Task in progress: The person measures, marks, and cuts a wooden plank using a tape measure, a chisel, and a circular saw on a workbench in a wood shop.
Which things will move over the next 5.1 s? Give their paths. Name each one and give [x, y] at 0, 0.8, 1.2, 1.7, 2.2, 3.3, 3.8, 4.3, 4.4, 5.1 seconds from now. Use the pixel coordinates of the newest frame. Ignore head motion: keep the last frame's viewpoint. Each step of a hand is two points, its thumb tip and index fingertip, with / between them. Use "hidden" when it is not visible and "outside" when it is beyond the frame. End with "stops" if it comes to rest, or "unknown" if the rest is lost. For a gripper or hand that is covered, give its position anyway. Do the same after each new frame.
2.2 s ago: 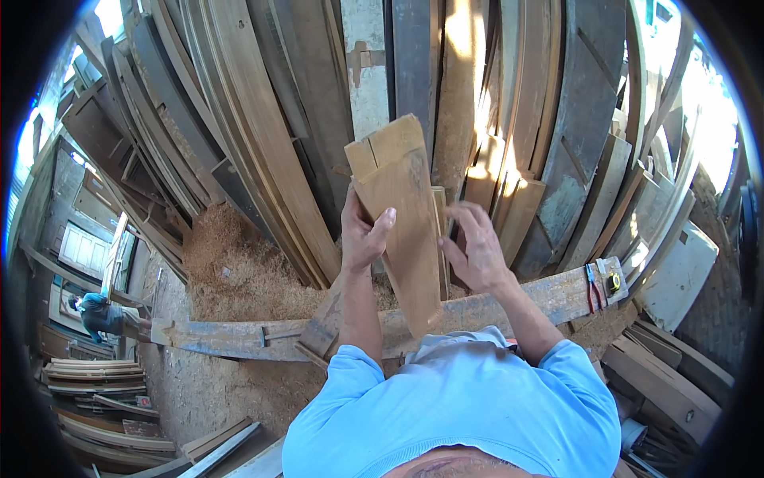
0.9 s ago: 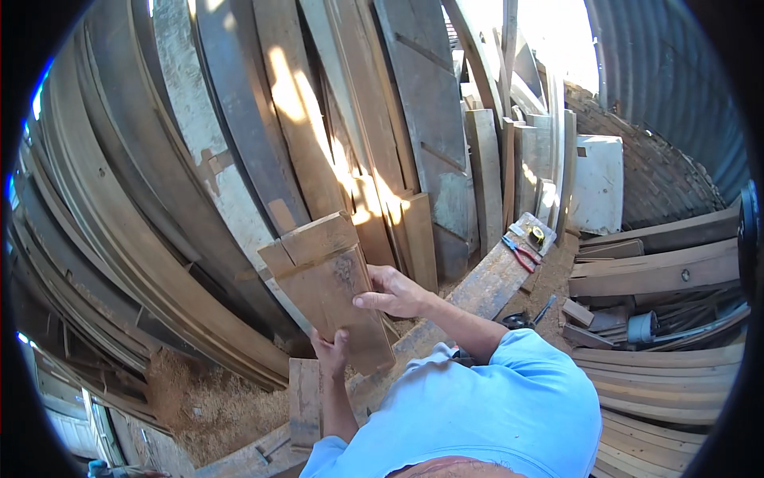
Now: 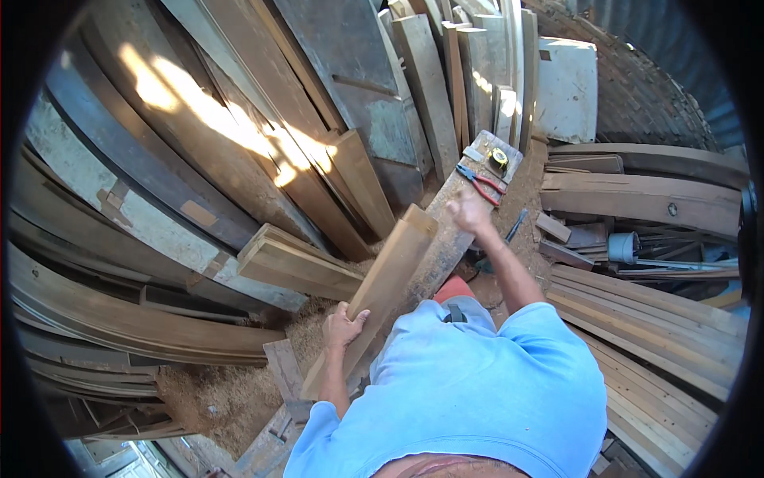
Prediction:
wooden plank with notched tenon end: [372, 299] [399, 321] [398, 311] [400, 319] stops
yellow tape measure: [498, 159] [493, 153] [455, 197] [379, 323] [408, 273] [454, 226] stops
left hand: [366, 314]/[347, 311] [386, 317]/[372, 316] [390, 309]/[380, 304] [378, 324]/[378, 321] [330, 372]/[331, 374] [331, 379]/[332, 379] [331, 378]/[330, 378] [374, 349]/[341, 346] [402, 339]/[369, 329] [413, 337]/[385, 324]
right hand: [445, 205]/[455, 196] [492, 157]/[500, 142] [453, 187]/[444, 188] [390, 325]/[370, 311] [418, 275]/[403, 271] [456, 233]/[442, 225] [457, 233]/[441, 226] stops

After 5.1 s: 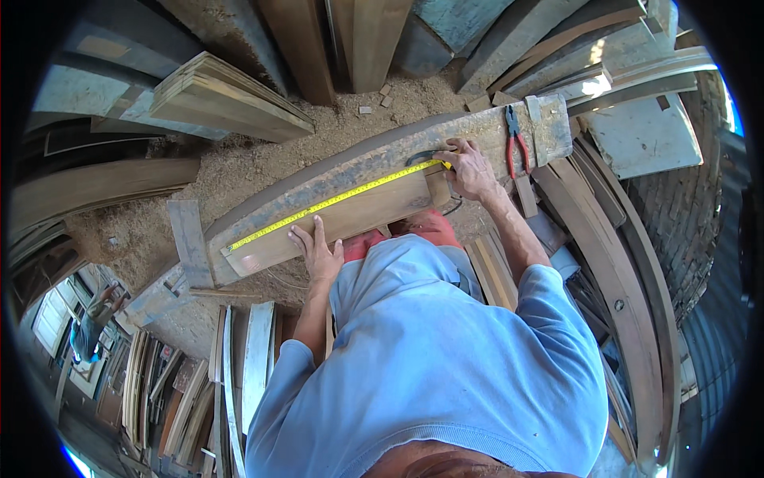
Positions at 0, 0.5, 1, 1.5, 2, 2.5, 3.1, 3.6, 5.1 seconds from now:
wooden plank with notched tenon end: [340, 219] [340, 219] [340, 219] [339, 208] [378, 170] [480, 10] [428, 32] [444, 40] [451, 36]
yellow tape measure: [449, 164] [446, 163] [457, 153] [488, 150] [493, 162] stops
left hand: [339, 242]/[315, 216] [337, 244]/[313, 217] [337, 241]/[320, 194] [333, 243]/[325, 187] [338, 226]/[364, 197] [388, 122]/[391, 79] [357, 223]/[342, 206] [356, 182]/[342, 163] [312, 187]/[318, 173]
right hand: [451, 173]/[438, 156] [450, 172]/[435, 157] [455, 164]/[450, 145] [477, 154]/[497, 133] [473, 127]/[455, 106] unknown

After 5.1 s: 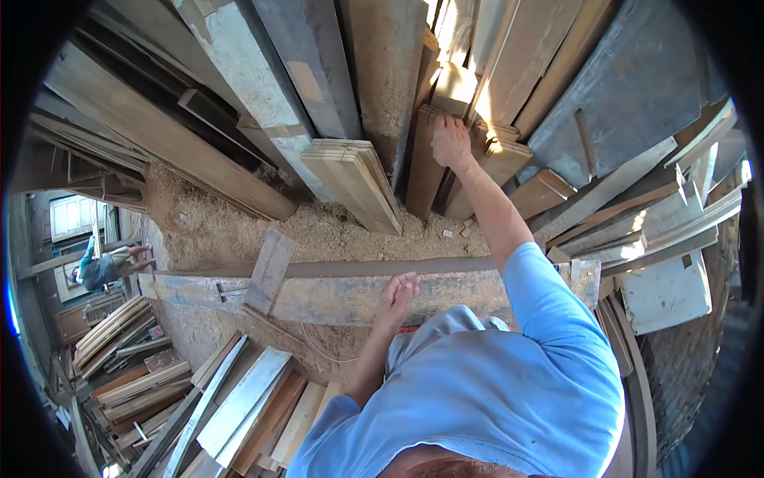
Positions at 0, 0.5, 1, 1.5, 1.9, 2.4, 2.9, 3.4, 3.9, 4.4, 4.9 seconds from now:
long wooden plank with tenon end: [427, 161] [440, 201] [417, 248] [390, 326] [418, 338] [405, 319] [399, 301] [402, 302] [399, 297] [394, 296] [394, 293]
left hand: [408, 283]/[414, 275] [432, 297]/[429, 279] [415, 305]/[413, 285] [382, 259]/[406, 260] [369, 261]/[387, 256] [364, 301]/[373, 300] [362, 297]/[374, 299] [395, 322]/[398, 289] [390, 315]/[405, 281] [389, 313]/[404, 280] [322, 314]/[298, 302]
right hand: [436, 141]/[441, 118] [453, 198]/[464, 184] [419, 243]/[428, 230] [386, 391]/[390, 363] [499, 394]/[512, 370] [513, 323]/[509, 319] [500, 285]/[507, 288] [504, 295]/[509, 296] [500, 293]/[506, 292] [504, 291]/[512, 290] [488, 310]/[497, 304]

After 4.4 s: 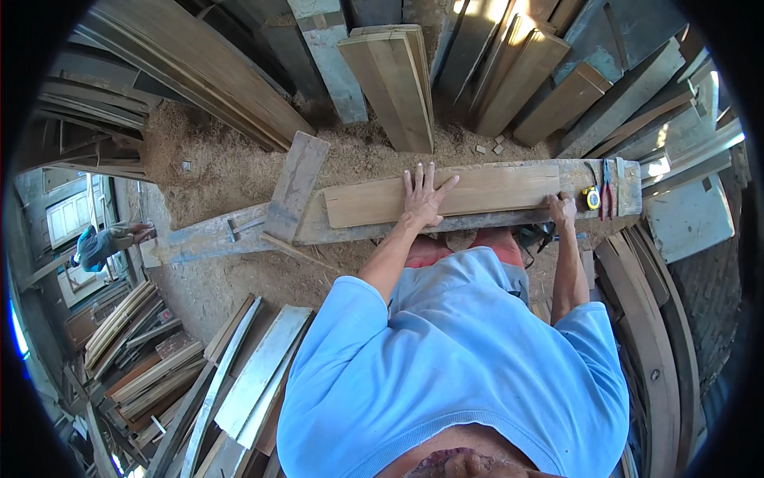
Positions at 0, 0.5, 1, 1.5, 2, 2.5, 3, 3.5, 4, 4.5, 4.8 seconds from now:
wooden saw guide board with cross strip: [295, 188] [295, 188] [290, 187] [391, 154] [496, 168] [506, 150] [511, 150] stops
left hand: [437, 220]/[454, 177] [356, 234]/[327, 223] [301, 237]/[299, 237] [395, 213]/[390, 191] [457, 246]/[476, 215] [462, 226]/[493, 207] [466, 225]/[494, 209] unknown
right hand: [551, 193]/[556, 194] [537, 216]/[543, 210] [523, 222]/[525, 220] [474, 205]/[473, 207] [496, 222]/[495, 218] [504, 207]/[501, 204] [508, 208]/[505, 204] [509, 207]/[507, 204] [506, 206]/[503, 207] [563, 201]/[567, 202] [569, 190]/[575, 188]

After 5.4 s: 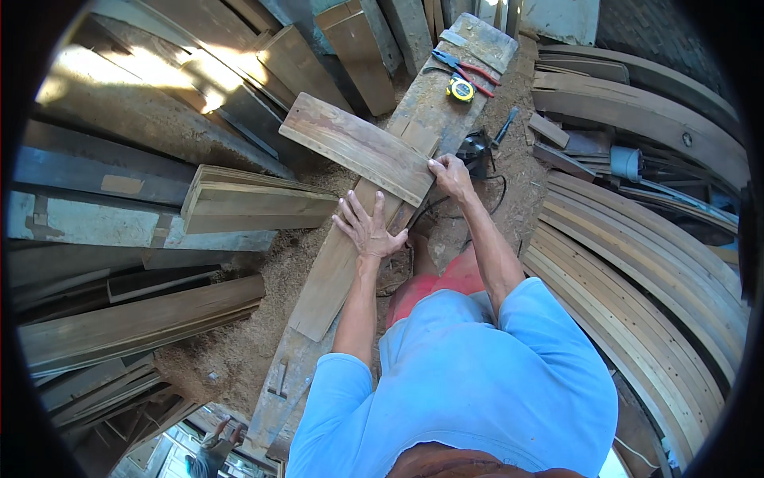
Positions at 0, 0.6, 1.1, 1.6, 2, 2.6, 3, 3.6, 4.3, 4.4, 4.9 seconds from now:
teal circular saw: [475, 152] [475, 152] [475, 152] [475, 152] [486, 164] [505, 187] [513, 200] [510, 203] [466, 176] [464, 175] [455, 186]
left hand: [403, 233]/[381, 190] [395, 231]/[372, 193] [394, 236]/[372, 197] [398, 241]/[374, 201] [402, 240]/[374, 200] [396, 238]/[373, 199] [395, 232]/[372, 194] [401, 225]/[377, 189] [401, 230]/[364, 198] stops
right hand: [429, 164]/[435, 167] [436, 165]/[436, 170] [473, 173]/[477, 176] [456, 202]/[457, 197] [460, 178]/[457, 173] [503, 198]/[503, 187] [517, 218]/[519, 214] [520, 228]/[516, 206] [479, 203]/[472, 185] [478, 201]/[472, 184] [468, 209]/[463, 194]

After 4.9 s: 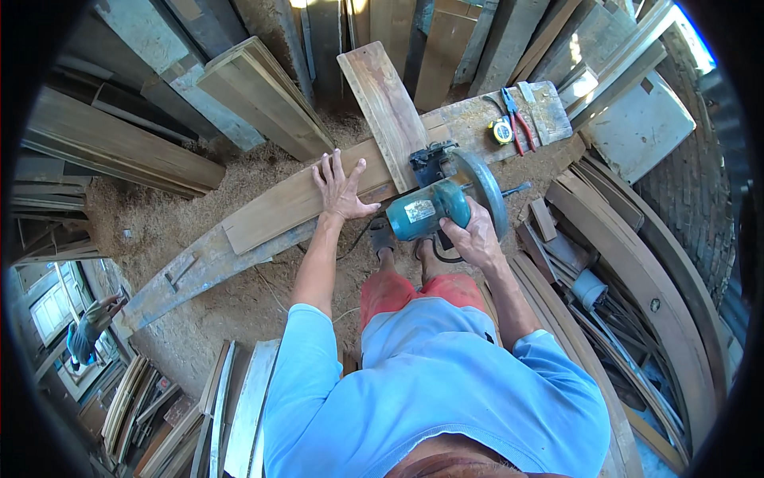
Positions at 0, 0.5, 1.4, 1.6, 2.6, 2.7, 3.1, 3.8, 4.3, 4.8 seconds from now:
teal circular saw: [445, 197] [431, 192] [423, 179] [421, 177] [476, 217] [482, 217] [480, 208] [429, 188] [420, 177] [413, 163]
left hand: [373, 208]/[363, 160] [377, 208]/[365, 163] [364, 197]/[364, 163] [356, 190]/[363, 163] [371, 209]/[364, 161] [370, 209]/[364, 161] [369, 210]/[363, 162] [378, 208]/[366, 165] [366, 202]/[364, 164] [373, 210]/[367, 164]
right hand: [445, 221]/[447, 207] [428, 222]/[426, 203] [418, 205]/[418, 192] [416, 202]/[416, 189] [475, 245]/[476, 227] [481, 246]/[482, 230] [481, 237]/[483, 221] [429, 220]/[429, 205] [416, 205]/[415, 191] [408, 185]/[408, 174]

